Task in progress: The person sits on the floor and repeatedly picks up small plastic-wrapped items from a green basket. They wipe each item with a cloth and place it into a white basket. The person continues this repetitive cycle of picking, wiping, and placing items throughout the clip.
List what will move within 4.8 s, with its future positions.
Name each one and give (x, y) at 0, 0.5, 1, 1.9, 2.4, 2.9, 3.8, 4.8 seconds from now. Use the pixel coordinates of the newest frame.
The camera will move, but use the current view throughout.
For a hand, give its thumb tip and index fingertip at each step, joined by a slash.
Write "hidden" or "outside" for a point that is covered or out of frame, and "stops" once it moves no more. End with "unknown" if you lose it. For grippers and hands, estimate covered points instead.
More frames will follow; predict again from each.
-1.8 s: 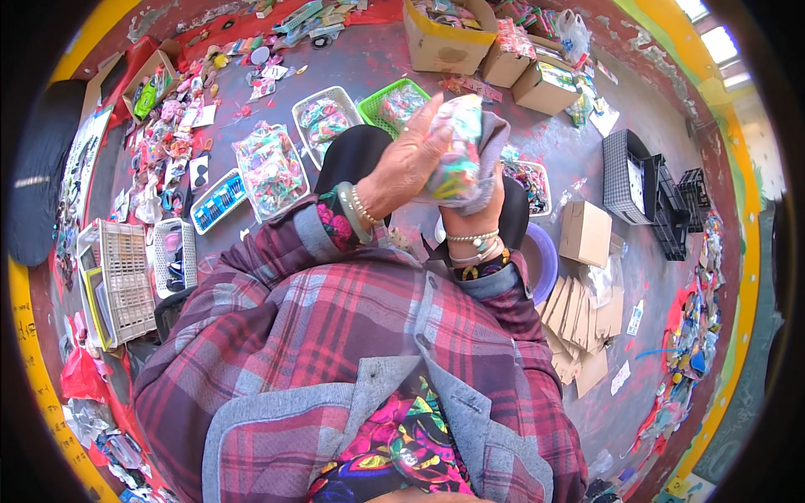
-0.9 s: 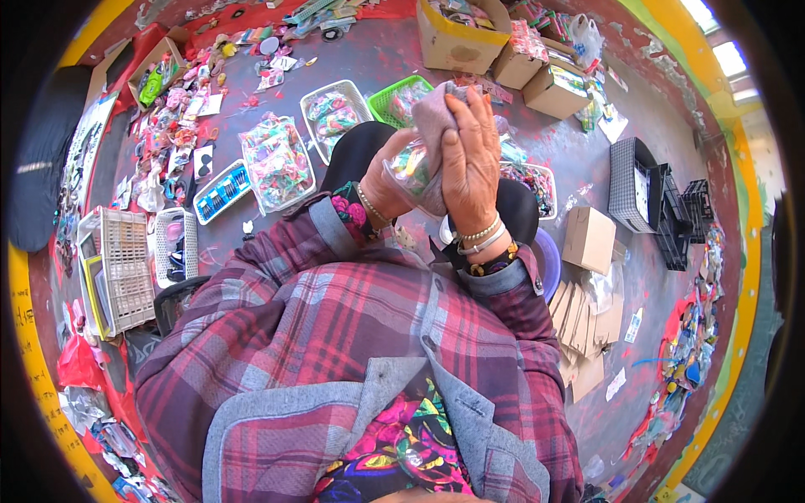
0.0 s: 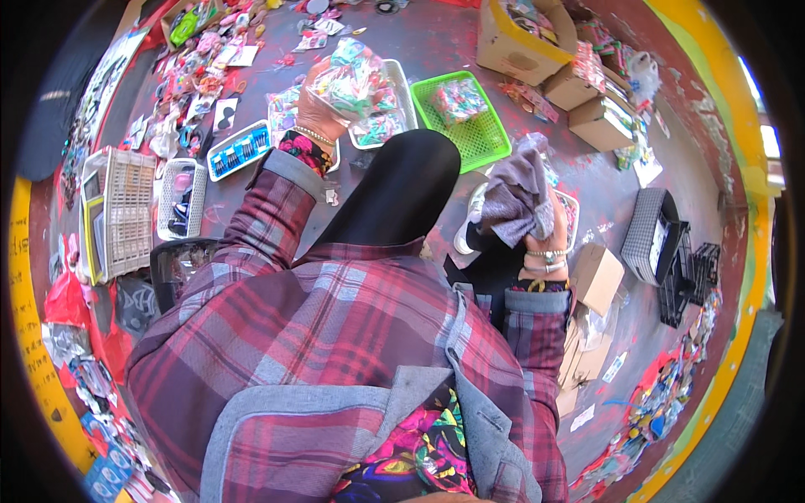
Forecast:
purple-gray cloth: (518, 195) (507, 194) (505, 195) (520, 203) (525, 214) (530, 208) (568, 180) (528, 192)
clear packet of colorful hair ties: (351, 79) (381, 119) (396, 115) (384, 103) stops
clear packet of red and pink hair ties: (447, 103) (447, 103) (447, 103) (447, 103) (434, 120) (432, 121) (457, 121) (471, 237)
left hand: (332, 60)/(367, 55) (372, 113)/(369, 100) (399, 111)/(385, 98) (443, 113)/(452, 105) (443, 119)/(444, 115) (442, 127)/(445, 122) (456, 78)/(494, 100) (499, 186)/(517, 207)
right hand: (551, 194)/(533, 174) (533, 186)/(521, 168) (526, 186)/(517, 173) (546, 192)/(527, 182) (553, 200)/(534, 197) (543, 204)/(538, 197) (616, 188)/(605, 158) (540, 173)/(531, 159)

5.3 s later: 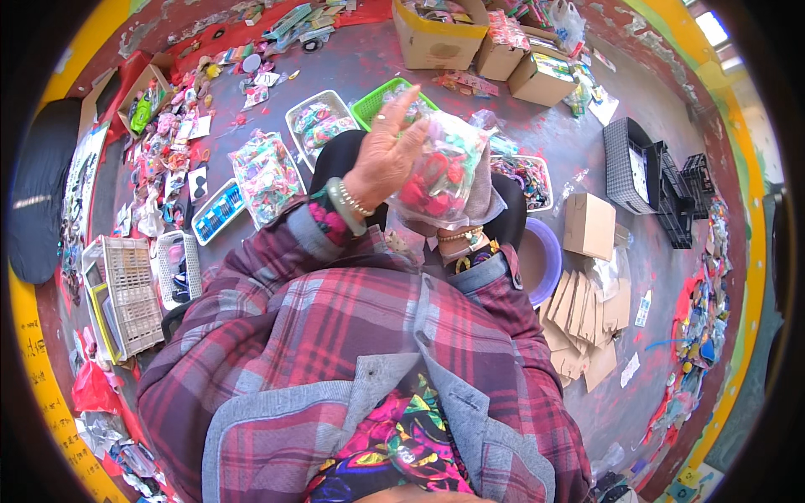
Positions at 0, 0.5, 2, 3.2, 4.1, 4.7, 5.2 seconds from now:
purple-gray cloth: (484, 195) (453, 162) (470, 146) (452, 157) (496, 158) (503, 151) (511, 164)
clear packet of red and pink hair ties: (440, 167) (406, 135) (403, 163) (325, 153) (320, 149) stops
clear packet of green and pink hair ties: (401, 105) (401, 105) (401, 105) (401, 105) (401, 105) (390, 122) (392, 125)
left hand: (429, 132)/(429, 105) (390, 122)/(419, 116) (362, 141)/(404, 138) (316, 141)/(306, 138) (389, 116)/(399, 104) (395, 126)/(402, 118) (396, 131)/(403, 120)
right hand: (488, 141)/(450, 121) (487, 146)/(470, 129) (440, 126)/(443, 95) (473, 130)/(456, 128) (539, 131)/(521, 122) (538, 129)/(521, 126) (545, 145)/(523, 140)

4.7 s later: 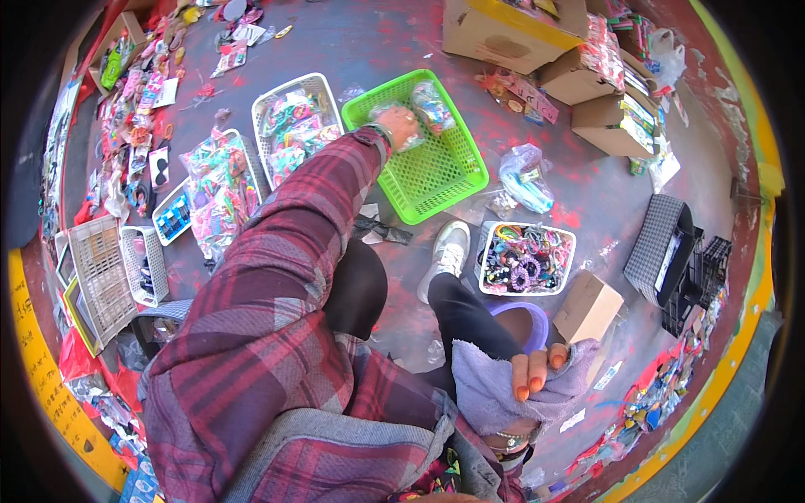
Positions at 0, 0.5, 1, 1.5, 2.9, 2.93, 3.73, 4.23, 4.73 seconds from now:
purple-gray cloth: (509, 387) (512, 392) (533, 355) (507, 485) (451, 388) (450, 401) (312, 476) (359, 439) (454, 340)
clear packet of green and pink hair ties: (398, 127) (399, 135) (415, 110) (356, 355) (379, 436) (379, 433) (387, 475) (317, 429) (236, 270)
left hand: (403, 136)/(415, 124) (402, 146)/(416, 132) (382, 83)/(421, 82) (308, 318)/(401, 331) (336, 442)/(384, 419) (346, 445)/(388, 411) (331, 472)/(358, 461) (333, 451)/(391, 435) (196, 260)/(228, 237)
right hand: (577, 368)/(558, 363) (573, 372)/(551, 363) (578, 344)/(572, 334) (507, 484)/(519, 476) (391, 357)/(402, 319) (370, 366)/(387, 342) (333, 474)/(328, 489) (434, 454)/(425, 441) (514, 338)/(492, 321)

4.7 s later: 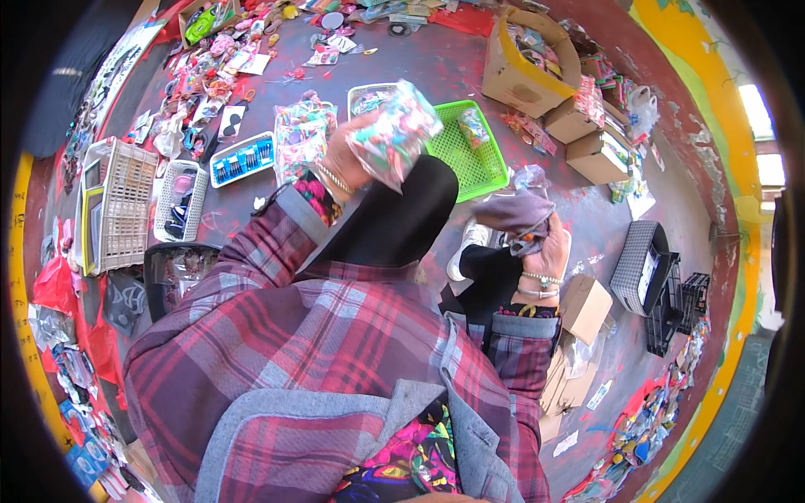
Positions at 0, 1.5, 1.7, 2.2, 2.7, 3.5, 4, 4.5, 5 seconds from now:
purple-gray cloth: (516, 216) (518, 222) (521, 222) (528, 223) (524, 221) (550, 211) (503, 240) (577, 241) (561, 258)
clear packet of green and pink hair ties: (394, 133) (378, 104) (378, 104) (378, 104) hidden hidden hidden hidden hidden
clear packet of yellow and multicolored hair accessories: (473, 128) (473, 128) (475, 123) (470, 126) (490, 126) (407, 147) (430, 190) (488, 236) (496, 245)
left hand: (376, 112)/(404, 109) (437, 109)/(437, 104) (468, 135)/(476, 129) (468, 140)/(476, 134) (481, 129)/(484, 120) (384, 110)/(426, 114) (406, 139)/(451, 149) (468, 174)/(514, 190) (475, 176)/(527, 190)
right hand: (553, 206)/(539, 196) (550, 215)/(535, 210) (556, 216)/(537, 215) (560, 221)/(543, 221) (553, 216)/(541, 208) (606, 236)/(592, 216) (546, 234)/(534, 220) (631, 200)/(627, 185) (597, 179)/(586, 171)

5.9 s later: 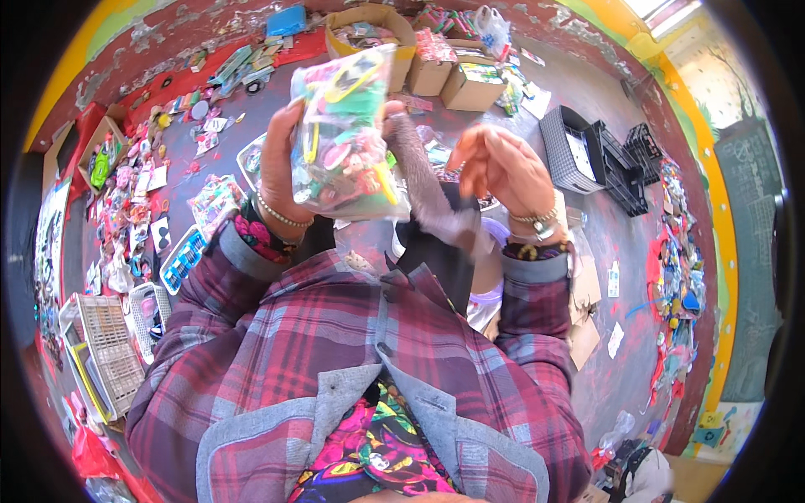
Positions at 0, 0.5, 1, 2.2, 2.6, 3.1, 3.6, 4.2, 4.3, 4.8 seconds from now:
purple-gray cloth: (430, 189) (368, 250) (454, 158) (356, 186) (394, 164) (355, 248) (417, 156) (357, 186) (371, 179) (400, 142)
clear packet of yellow and multicolored hair accessories: (345, 133) (423, 194) (374, 189) (353, 253) (372, 220) (357, 168) (382, 155) (332, 152) (341, 156) (356, 181)
left hand: (304, 91)/(374, 86) (428, 157)/(445, 172) (358, 147)/(387, 154) (342, 160)/(363, 150) (361, 173)/(384, 176) (322, 133)/(359, 127) (375, 149)/(356, 111) (326, 178)/(326, 141) (344, 188)/(338, 148) (336, 164)/(369, 154)
right hand: (486, 136)/(464, 143) (406, 192)/(383, 186) (419, 144)/(419, 131) (343, 173)/(355, 134) (371, 166)/(365, 156) (384, 170)/(358, 161) (414, 138)/(390, 122) (330, 181)/(340, 132) (338, 177)/(351, 131) (383, 154)/(379, 130)

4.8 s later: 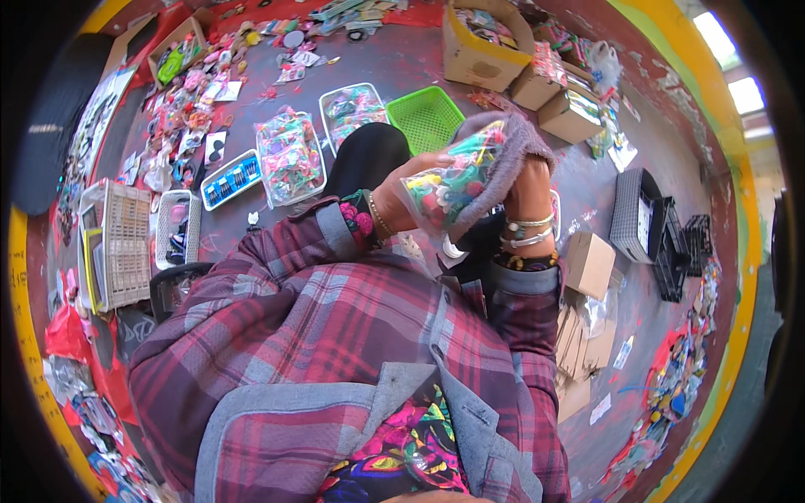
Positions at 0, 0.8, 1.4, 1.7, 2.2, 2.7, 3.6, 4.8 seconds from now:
purple-gray cloth: (509, 157) (481, 169) (476, 172) (477, 174) (474, 175) (477, 177) (469, 151) (449, 139)
clear packet of colorful hair ties: hidden (379, 133) (379, 133) (379, 133) (370, 111) (337, 67) hidden hidden
clear packet of red and pink hair ties: hidden (351, 144) (351, 144) (351, 144) (344, 122) (311, 72) hidden hidden
clear packet of green and pink hair ties: hidden (363, 102) (363, 102) (363, 102) (355, 83) hidden hidden hidden
clear packet of yellow and multicolored hair accessories: (453, 179) (332, 102) (343, 112) (343, 112) (334, 95) hidden hidden hidden
white plastic basket: (353, 116) (353, 116) (353, 116) (356, 123) (349, 100) (325, 62) (321, 68) (321, 68)
black plastic bag: hidden (373, 144) (373, 144) (373, 144) (373, 144) (373, 144) (355, 138) (262, 462)
left hand: (444, 156)/(478, 158) (329, 92)/(329, 87) (364, 157)/(366, 162) (368, 171)/(374, 173) (373, 146)/(372, 146) (337, 107)/(333, 102) (324, 147)/(330, 136) (257, 441)/(258, 444)
right hand: (488, 162)/(493, 136) (498, 150)/(486, 147) (495, 154)/(484, 152) (492, 153)/(481, 151) (491, 156)/(478, 156) (495, 159)/(484, 162) (484, 128)/(473, 128) (446, 109)/(435, 113)

